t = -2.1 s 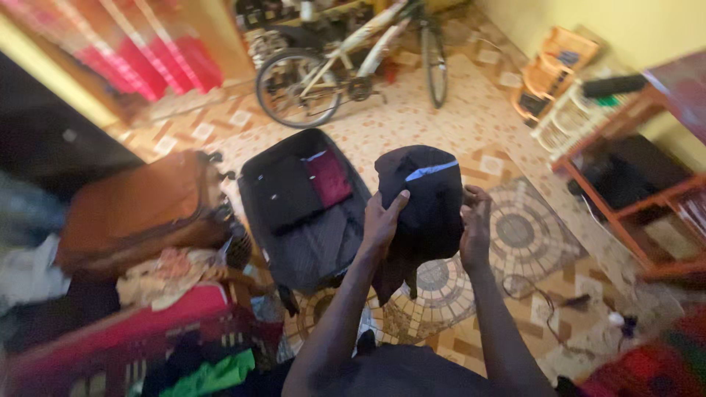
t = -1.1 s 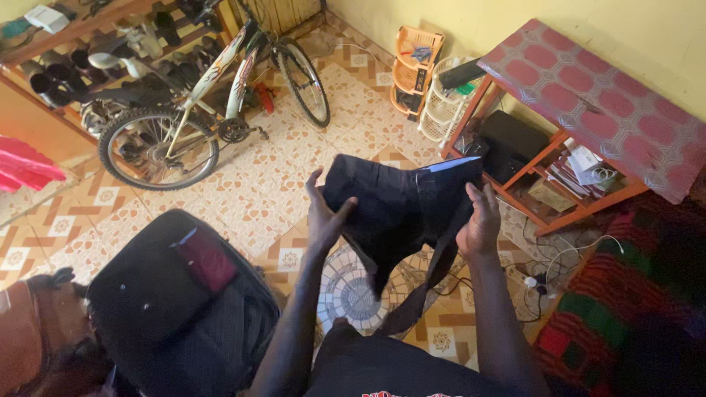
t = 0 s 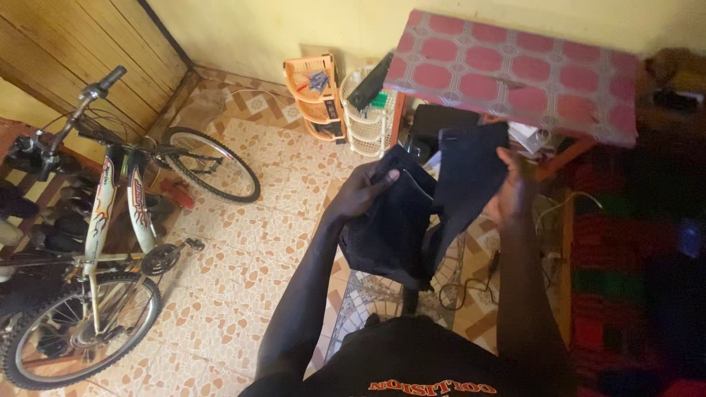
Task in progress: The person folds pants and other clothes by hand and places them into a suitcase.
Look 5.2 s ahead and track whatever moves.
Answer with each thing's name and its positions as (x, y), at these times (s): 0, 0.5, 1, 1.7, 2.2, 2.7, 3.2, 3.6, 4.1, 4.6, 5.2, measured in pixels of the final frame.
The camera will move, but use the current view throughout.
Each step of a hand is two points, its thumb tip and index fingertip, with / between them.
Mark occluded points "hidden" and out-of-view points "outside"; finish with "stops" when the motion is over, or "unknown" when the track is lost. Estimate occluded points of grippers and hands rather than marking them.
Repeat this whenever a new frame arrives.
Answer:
black pants: (425, 210) (430, 133) (440, 109) (445, 111) (433, 106) (419, 125) (434, 130) (428, 125) (437, 126) (445, 130) (409, 116)
left hand: (396, 175)/(402, 174) (435, 107)/(434, 112) (419, 91)/(413, 94) (461, 63)/(463, 48) (445, 72)/(448, 57) (417, 79)/(419, 67) (433, 97)/(434, 90) (427, 90)/(430, 80) (434, 85)/(429, 63) (436, 90)/(432, 69) (374, 76)/(368, 69)
right hand: (507, 152)/(499, 148) (480, 82)/(477, 52) (470, 61)/(462, 57) (455, 69)/(456, 59) (447, 60)/(449, 51) (458, 96)/(457, 100) (443, 87)/(441, 89) (452, 94)/(443, 98) (446, 81)/(447, 93) (430, 79)/(428, 77) (454, 104)/(458, 98)

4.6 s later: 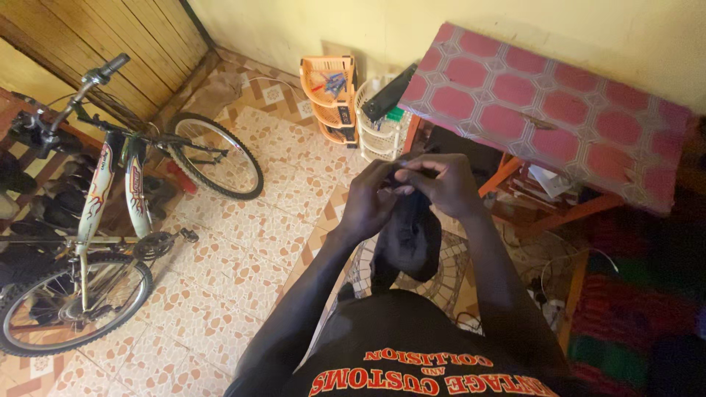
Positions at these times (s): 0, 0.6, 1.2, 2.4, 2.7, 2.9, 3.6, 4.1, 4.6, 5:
black pants: (408, 237) (380, 198) (383, 178) (380, 80) (394, 40) (397, 23) outside (527, 54) (516, 118) (516, 120)
left hand: (404, 189)/(402, 165) (342, 155)/(337, 145) (327, 156)/(323, 149) (345, 72)/(338, 65) (360, 21)/(352, 15) outside outside (594, 73)/(603, 56) (600, 158)/(604, 152) (600, 170)/(603, 164)
right hand: (400, 174)/(401, 168) (435, 187)/(443, 177) (434, 158)/(447, 134) (434, 29)/(441, 24) outside outside outside (606, 20)/(604, 15) (615, 120)/(611, 113) (611, 123)/(622, 121)

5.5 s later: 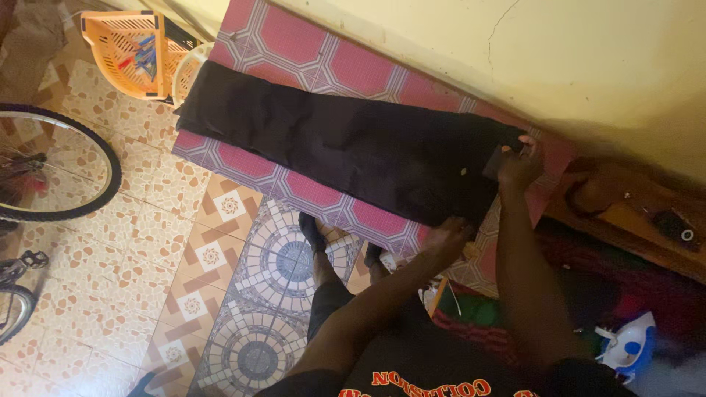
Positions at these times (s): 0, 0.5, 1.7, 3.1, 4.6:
black pants: (353, 149) (346, 149) (308, 155) (346, 165) (377, 146)
left hand: (464, 237)/(470, 226) (350, 171)/(329, 150) (174, 135)/(185, 149) (263, 175)/(256, 184) (187, 128)/(176, 136)
right hand: (506, 144)/(522, 135) (361, 165)/(367, 146) (186, 102)/(202, 91) (264, 115)/(285, 112) (207, 100)/(208, 87)

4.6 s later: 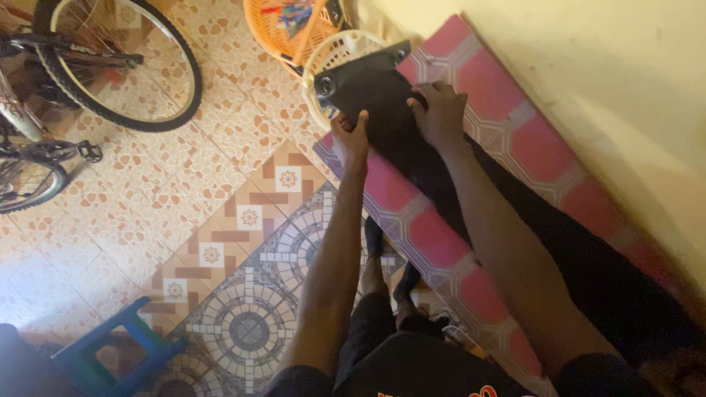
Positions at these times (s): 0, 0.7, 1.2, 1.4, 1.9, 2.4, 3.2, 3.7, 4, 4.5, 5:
black pants: (513, 210) (490, 194) (498, 223) (498, 223) (502, 213) (508, 226) (508, 226) (508, 226) (522, 239) (522, 245) (589, 259)
left hand: (366, 113)/(344, 113) (332, 86)/(327, 94) (401, 146)/(391, 145) (418, 167)/(401, 160) (396, 143)/(390, 145) (505, 216)/(490, 183) (522, 248)/(512, 212) (488, 232)/(447, 220) (501, 232)/(461, 225) (504, 245)/(475, 243) (599, 309)/(567, 274)
right hand: (409, 101)/(416, 90) (379, 62)/(392, 63) (427, 174)/(437, 158) (454, 202)/(461, 185) (529, 246)/(533, 232) (542, 286)/(555, 270) (603, 310)/(623, 305) (595, 264)/(607, 257) (532, 204)/(549, 187) (537, 229)/(535, 214) (694, 288)/(660, 230)

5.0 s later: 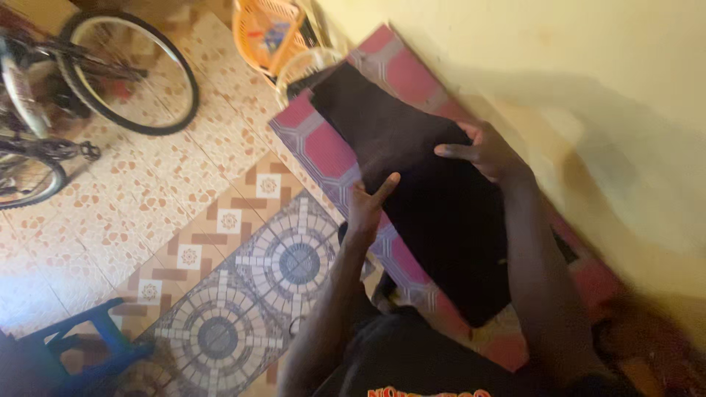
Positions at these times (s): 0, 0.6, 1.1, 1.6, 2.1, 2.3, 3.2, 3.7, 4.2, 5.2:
black pants: (425, 182) (387, 109) (340, 77) (302, 83) (318, 3) (335, 113) (356, 145) stops
left hand: (395, 178)/(389, 169) (320, 87)/(299, 61) (242, 15)/(231, 0) (233, 80)/(214, 57) (225, 47)/(218, 34) (312, 164)/(319, 155) (376, 181)/(369, 152) (367, 151)/(358, 130) (351, 128)/(351, 130) (357, 135)/(356, 134)
right hand: (438, 153)/(428, 126) (408, 50)/(420, 11) (358, 4)/outside (264, 13)/outside outside (403, 99)/(386, 129) (380, 196)/(391, 181) stops

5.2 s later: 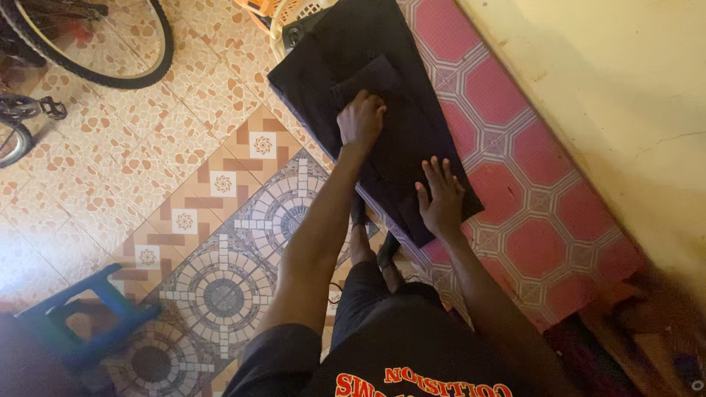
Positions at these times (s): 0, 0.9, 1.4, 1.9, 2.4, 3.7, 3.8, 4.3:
left hand: (383, 106)/(381, 104) (393, 184)/(389, 191) (395, 195)/(382, 191) (376, 117)/(348, 120) (347, 126)/(330, 119) (357, 127)/(339, 114) (371, 124)/(363, 104) (378, 49)/(403, 18)
right hand: (417, 183)/(425, 161) (429, 190)/(435, 177) (455, 203)/(492, 203) (441, 203)/(476, 191) (408, 228)/(427, 205) (417, 210)/(425, 206) (428, 189)/(435, 189) (410, 116)/(432, 104)

